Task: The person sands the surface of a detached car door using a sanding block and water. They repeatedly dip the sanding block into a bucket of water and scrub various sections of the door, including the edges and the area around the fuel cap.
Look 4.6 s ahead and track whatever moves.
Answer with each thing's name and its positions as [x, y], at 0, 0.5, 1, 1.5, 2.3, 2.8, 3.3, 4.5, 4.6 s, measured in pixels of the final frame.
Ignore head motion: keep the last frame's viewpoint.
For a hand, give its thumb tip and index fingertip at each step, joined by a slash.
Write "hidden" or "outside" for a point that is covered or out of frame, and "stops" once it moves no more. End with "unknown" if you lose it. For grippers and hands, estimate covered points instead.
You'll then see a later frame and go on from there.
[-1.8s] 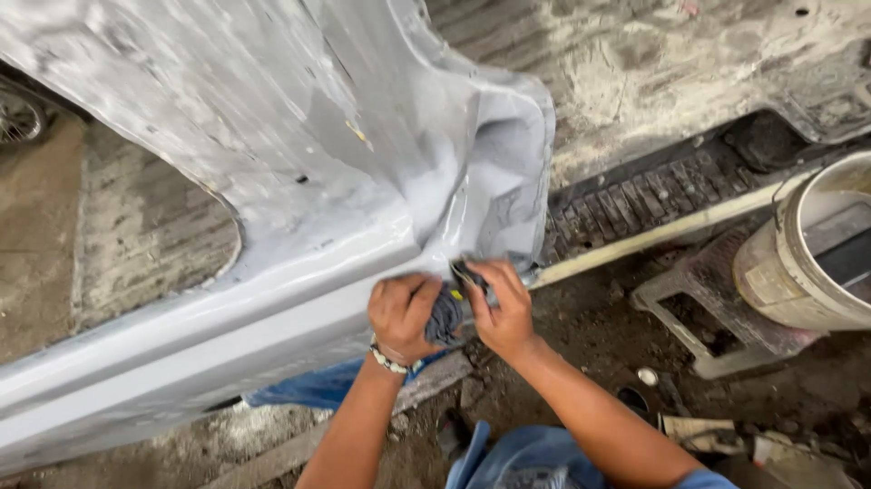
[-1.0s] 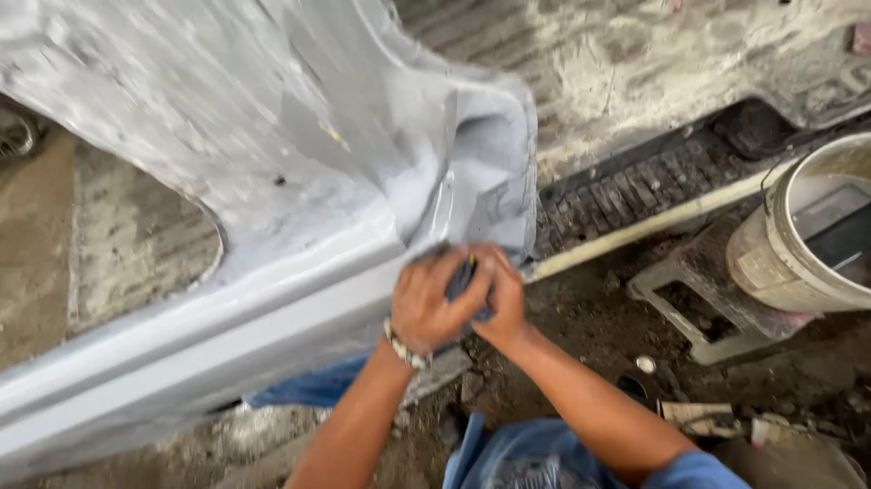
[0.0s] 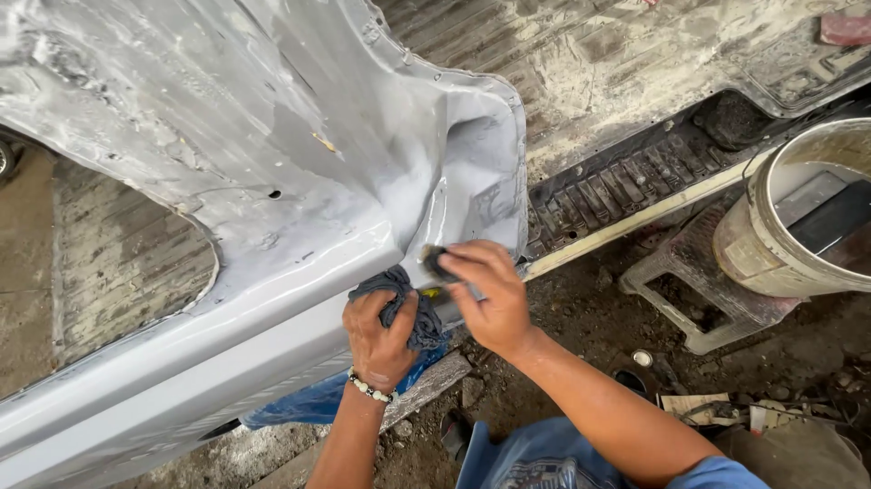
grey rag with yellow trim: [403, 303] [424, 318] [437, 311] [430, 325] [437, 328] [422, 315] [405, 306] [406, 324] [372, 312]
black sanding block with sandpaper: [438, 262] [443, 266] [464, 256] [459, 283] [439, 295] [457, 228] [454, 223] [439, 256] [445, 249]
left hand: [418, 319]/[412, 296] [429, 312]/[414, 271] [448, 302]/[432, 272] [447, 312]/[438, 286] [456, 328]/[451, 296] [440, 329]/[429, 268] [427, 311]/[413, 280] [411, 313]/[400, 298] [405, 316]/[388, 307]
right hand: [448, 282]/[446, 260] [435, 287]/[429, 251] [510, 251]/[503, 246] [459, 302]/[472, 275] [443, 327]/[448, 296] [441, 254]/[448, 228] [442, 242]/[440, 225] [438, 252]/[435, 228] [444, 248]/[442, 224]

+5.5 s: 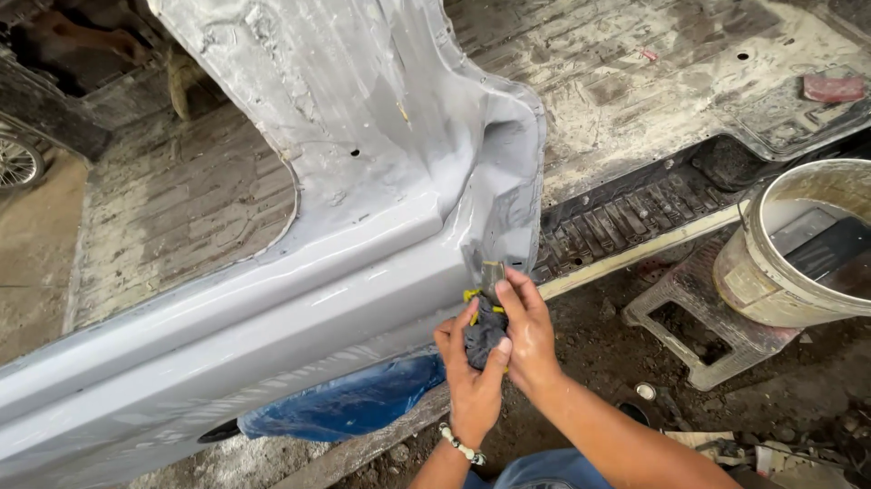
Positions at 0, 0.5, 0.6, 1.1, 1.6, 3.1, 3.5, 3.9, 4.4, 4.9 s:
grey rag with yellow trim: [483, 330] [493, 212] [502, 196] [500, 217] [499, 237] hidden hidden hidden hidden hidden
black sanding block with sandpaper: [493, 277] [525, 266] [525, 256] [485, 285] [490, 273] hidden hidden [503, 264] [508, 247] [509, 251]
left hand: [501, 341]/[470, 304] [485, 246]/[497, 225] [495, 220]/[499, 208] [482, 254]/[489, 239] [471, 274]/[501, 235] [511, 233]/[518, 208] [512, 232]/[520, 209] [510, 234]/[518, 207] [510, 236]/[518, 213] [513, 239]/[521, 214]
right hand: [501, 290]/[489, 280] [536, 251]/[534, 237] [534, 244]/[533, 230] [481, 274]/[486, 269] [478, 274]/[477, 278] [495, 245]/[495, 250] [493, 243]/[492, 250] [496, 256]/[500, 260] stops

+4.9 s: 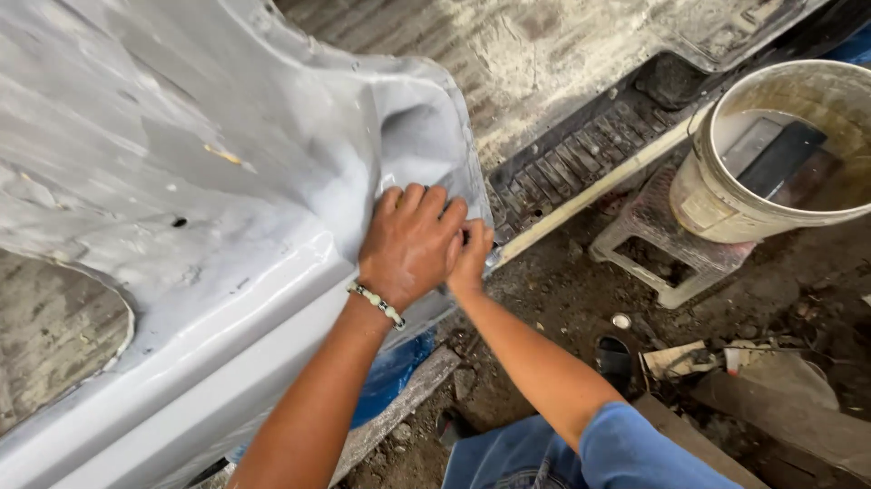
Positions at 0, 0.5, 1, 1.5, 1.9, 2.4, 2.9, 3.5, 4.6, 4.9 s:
black sanding block with sandpaper: [464, 238] [459, 265] [454, 295] [460, 297] [462, 293] hidden hidden hidden [455, 309] [454, 309]
left hand: [459, 242]/[461, 212] [460, 243]/[463, 215] [460, 247]/[464, 218] [461, 250]/[465, 226] [463, 255]/[466, 230] [479, 257]/[468, 244] [465, 261]/[462, 261] [444, 283]/[448, 261] stops
right hand: [449, 239]/[457, 242] [459, 253]/[461, 261] [440, 280]/[448, 266] [441, 289]/[445, 295] [445, 287]/[447, 293] [452, 274]/[452, 273] [459, 255]/[464, 253] [463, 262]/[464, 263] [447, 298]/[449, 300] [447, 298]/[449, 301]

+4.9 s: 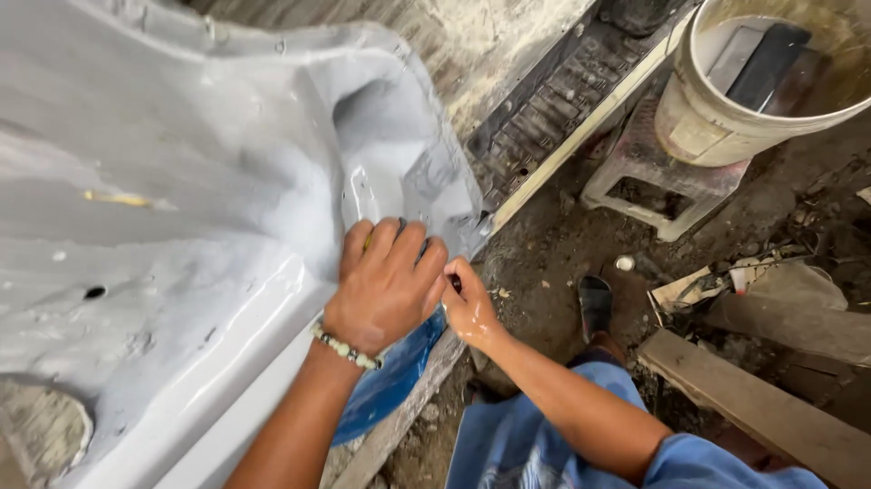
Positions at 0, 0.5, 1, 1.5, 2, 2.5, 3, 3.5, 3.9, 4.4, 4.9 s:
grey rag with yellow trim: [421, 247] [372, 247] [377, 278] [382, 309] [378, 313] [398, 307] [420, 274] [422, 282] [421, 277] [423, 279] [428, 288]
black sanding block with sandpaper: [453, 283] [449, 290] [454, 288] [439, 293] [423, 295] [441, 275] [435, 268] [434, 274] [443, 263] [439, 267] [446, 274]
left hand: [440, 263]/[437, 241] [445, 267]/[441, 246] [440, 280]/[442, 254] [395, 336]/[400, 313] [390, 337]/[398, 308] [404, 316]/[399, 265] [428, 289]/[415, 247] stops
right hand: [444, 273]/[447, 275] [435, 279]/[439, 285] [439, 279]/[441, 279] [428, 286]/[437, 282] [417, 291]/[422, 289] [429, 263]/[430, 263] [424, 262]/[425, 266] [421, 263]/[423, 265] [424, 260]/[429, 263] [423, 259]/[429, 262] [428, 266]/[435, 269]

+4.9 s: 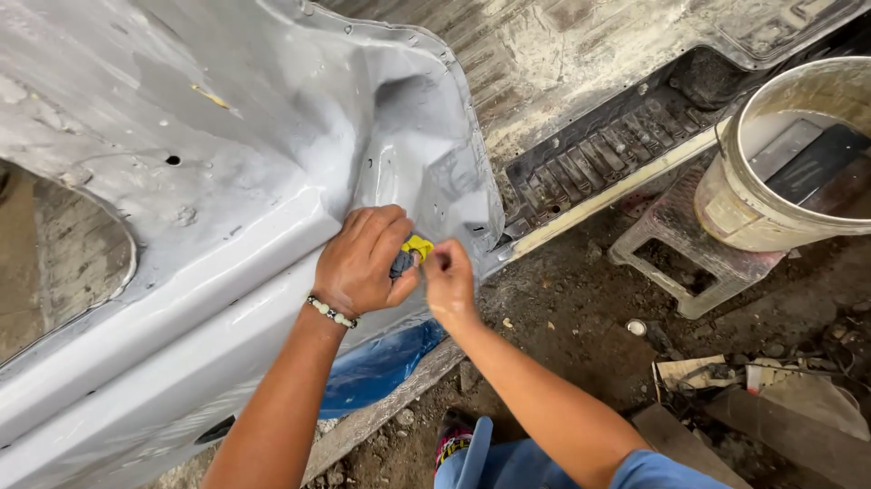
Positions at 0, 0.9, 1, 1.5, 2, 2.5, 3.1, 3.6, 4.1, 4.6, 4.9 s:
grey rag with yellow trim: [408, 255] [405, 247] [400, 251] [441, 303] [449, 320] [423, 310] [398, 299] [410, 305] [404, 305] [344, 310] [369, 293]
black sanding block with sandpaper: [438, 264] [446, 265] [447, 266] [472, 289] [482, 317] [496, 300] [506, 307] [518, 316] [486, 306] [446, 274] [444, 303]
left hand: [413, 257]/[406, 215] [411, 255]/[405, 215] [410, 254]/[405, 224] [446, 287]/[448, 284] [452, 306]/[453, 306] [439, 295]/[426, 257] [428, 296]/[415, 276] [436, 307]/[434, 284] [435, 311]/[445, 282] [376, 319]/[392, 293] [410, 307]/[421, 282]
right hand: [424, 252]/[429, 256] [433, 272]/[436, 258] [437, 277]/[439, 260] [469, 307]/[468, 286] [477, 337]/[478, 309] [493, 306]/[499, 288] [506, 308]/[507, 297] [517, 314]/[518, 304] [487, 293]/[486, 292] [438, 276]/[446, 272] [445, 294]/[451, 293]

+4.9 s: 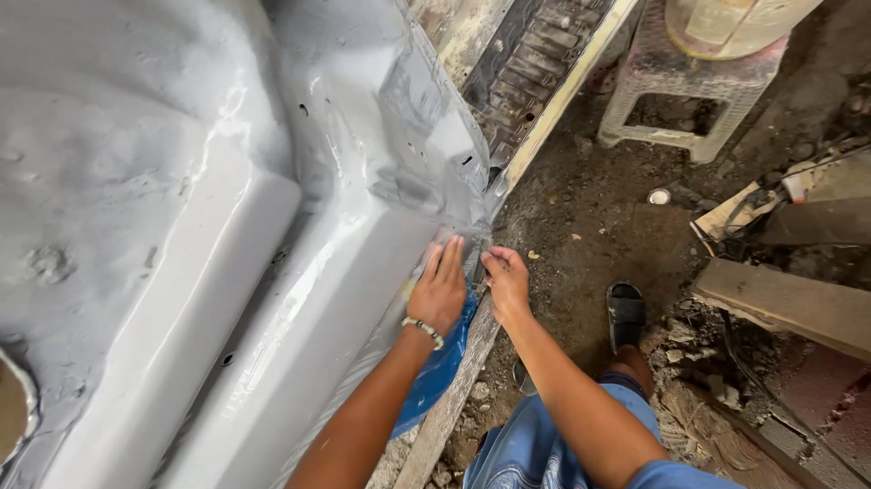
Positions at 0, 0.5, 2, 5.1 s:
grey rag with yellow trim: [410, 289] [418, 293] outside outside
black sanding block with sandpaper: [487, 264] [498, 276] outside hidden
left hand: [458, 282]/[456, 253] [468, 266]/[457, 249] outside outside
right hand: [484, 255]/[489, 250] [496, 270]/[499, 265] outside [594, 4]/[587, 4]

